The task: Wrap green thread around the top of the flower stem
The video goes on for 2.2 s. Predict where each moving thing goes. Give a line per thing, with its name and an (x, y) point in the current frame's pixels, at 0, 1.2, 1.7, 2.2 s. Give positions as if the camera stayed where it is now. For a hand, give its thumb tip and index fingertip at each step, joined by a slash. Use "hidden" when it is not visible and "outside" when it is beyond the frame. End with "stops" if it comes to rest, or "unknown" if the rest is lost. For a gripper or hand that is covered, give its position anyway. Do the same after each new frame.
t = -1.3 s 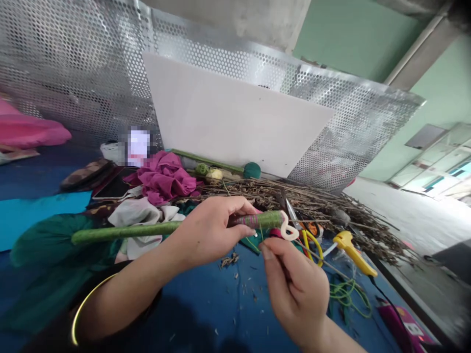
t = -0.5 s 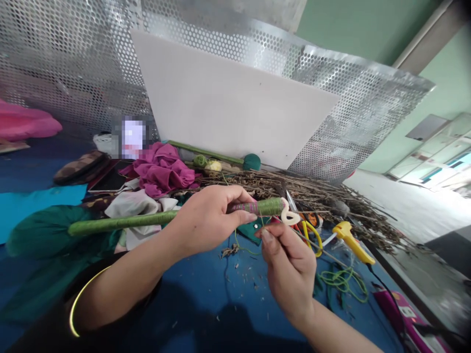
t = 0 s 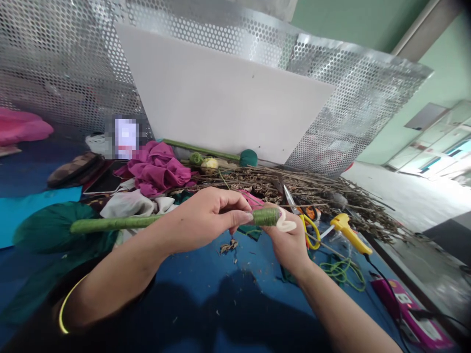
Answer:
green wrapped flower stem with white loop: (156, 222) (178, 234) (145, 214) outside
green thread: (261, 222) (260, 233) (254, 205) (227, 191)
left hand: (253, 214)/(249, 226) (251, 239)/(251, 253) (231, 189)/(239, 179) (161, 156)/(179, 134)
right hand: (257, 219)/(257, 229) (263, 234)/(267, 247) (269, 229)/(264, 217) (245, 222)/(240, 226)

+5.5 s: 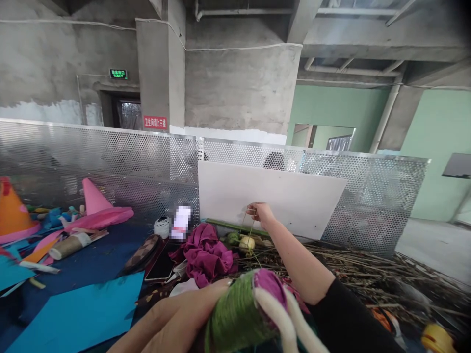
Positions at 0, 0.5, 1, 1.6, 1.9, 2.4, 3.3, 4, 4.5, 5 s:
green wrapped flower stem with white loop: hidden hidden (255, 288) (215, 327) (224, 324) (231, 323) (241, 319) (234, 315) (236, 318) (249, 326)
green thread: hidden (273, 224) (289, 206) outside (300, 314) (340, 315) hidden (336, 331) (335, 323) (323, 310)

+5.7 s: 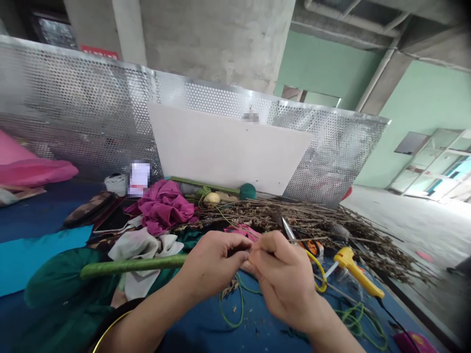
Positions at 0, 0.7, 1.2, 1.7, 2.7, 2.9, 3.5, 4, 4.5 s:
green wrapped flower stem with white loop: (175, 261) (163, 260) (161, 259) (145, 255) (153, 256) (156, 260) (176, 258) (172, 252) (164, 252)
green thread: (239, 299) (280, 242) (304, 227) (285, 231) (244, 239) (236, 256) (253, 254) (250, 253) (248, 249)
left hand: (250, 257)/(258, 262) (243, 244)/(246, 246) (240, 240)/(244, 246) (224, 223)/(231, 216) (228, 227)/(237, 219) (231, 233)/(241, 224) (244, 250)/(251, 243) (243, 243)/(245, 235) (244, 244)/(245, 241)
right hand: (253, 255)/(258, 278) (293, 244)/(291, 245) (346, 203)/(317, 219) unknown

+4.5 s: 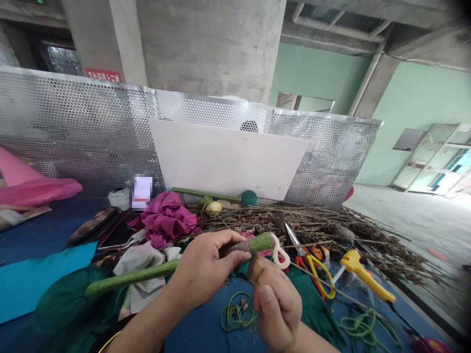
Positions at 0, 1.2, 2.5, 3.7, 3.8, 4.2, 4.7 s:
green wrapped flower stem with white loop: (171, 267) (151, 273) (185, 277) (171, 282) (169, 279) (156, 277) (154, 277)
green thread: (252, 260) (252, 270) (261, 309) (265, 253) (263, 254) (253, 262) (251, 267)
left hand: (249, 254)/(249, 251) (242, 246)/(238, 264) (256, 270)/(268, 275) (244, 249)/(250, 238) (243, 246)/(247, 237) (238, 243)/(241, 235) (239, 250)/(245, 250)
right hand: (269, 290)/(262, 313) (279, 238)/(285, 268) (269, 255)/(268, 270) (273, 274)/(269, 264) unknown

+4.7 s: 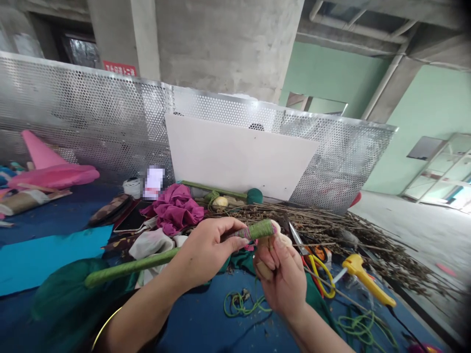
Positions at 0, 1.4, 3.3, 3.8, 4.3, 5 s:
green wrapped flower stem with white loop: (171, 255) (187, 266) (181, 258) (174, 251) (176, 253) (187, 261)
green thread: (258, 255) (268, 289) hidden (257, 247) (258, 255) (266, 303)
left hand: (247, 239)/(252, 240) (265, 277)/(271, 282) (249, 239)/(253, 232) (250, 242)/(253, 240) (247, 245)/(254, 240) (265, 266)/(268, 273)
right hand: (277, 235)/(273, 259) (263, 246)/(269, 264) unknown

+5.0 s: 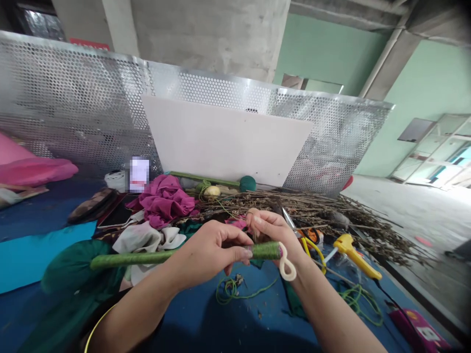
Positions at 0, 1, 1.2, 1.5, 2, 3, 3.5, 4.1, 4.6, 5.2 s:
green wrapped flower stem with white loop: (168, 256) (177, 253) (174, 249) (168, 251) (163, 246) (153, 246) (157, 238) (154, 239) (157, 244) (159, 252)
green thread: (254, 292) (243, 304) (253, 233) (253, 233) (246, 234) (243, 238) (246, 228) (247, 229) (248, 241) (247, 241)
left hand: (253, 255)/(257, 261) (249, 238)/(260, 237) (243, 230)/(253, 221) (241, 226)/(249, 215) (236, 228)/(243, 213) (233, 228)/(232, 223) (230, 219)/(234, 218) (234, 220)/(235, 220) (238, 231)/(240, 241) (244, 249)/(235, 266)
right hand: (252, 219)/(256, 233) (254, 246)/(260, 252) (259, 242)/(263, 251) (262, 249)/(263, 261) (253, 255)/(258, 276) (249, 257)/(262, 287) (249, 242)/(259, 266) (255, 240)/(264, 265) (250, 234)/(257, 251) (244, 241)/(251, 250)

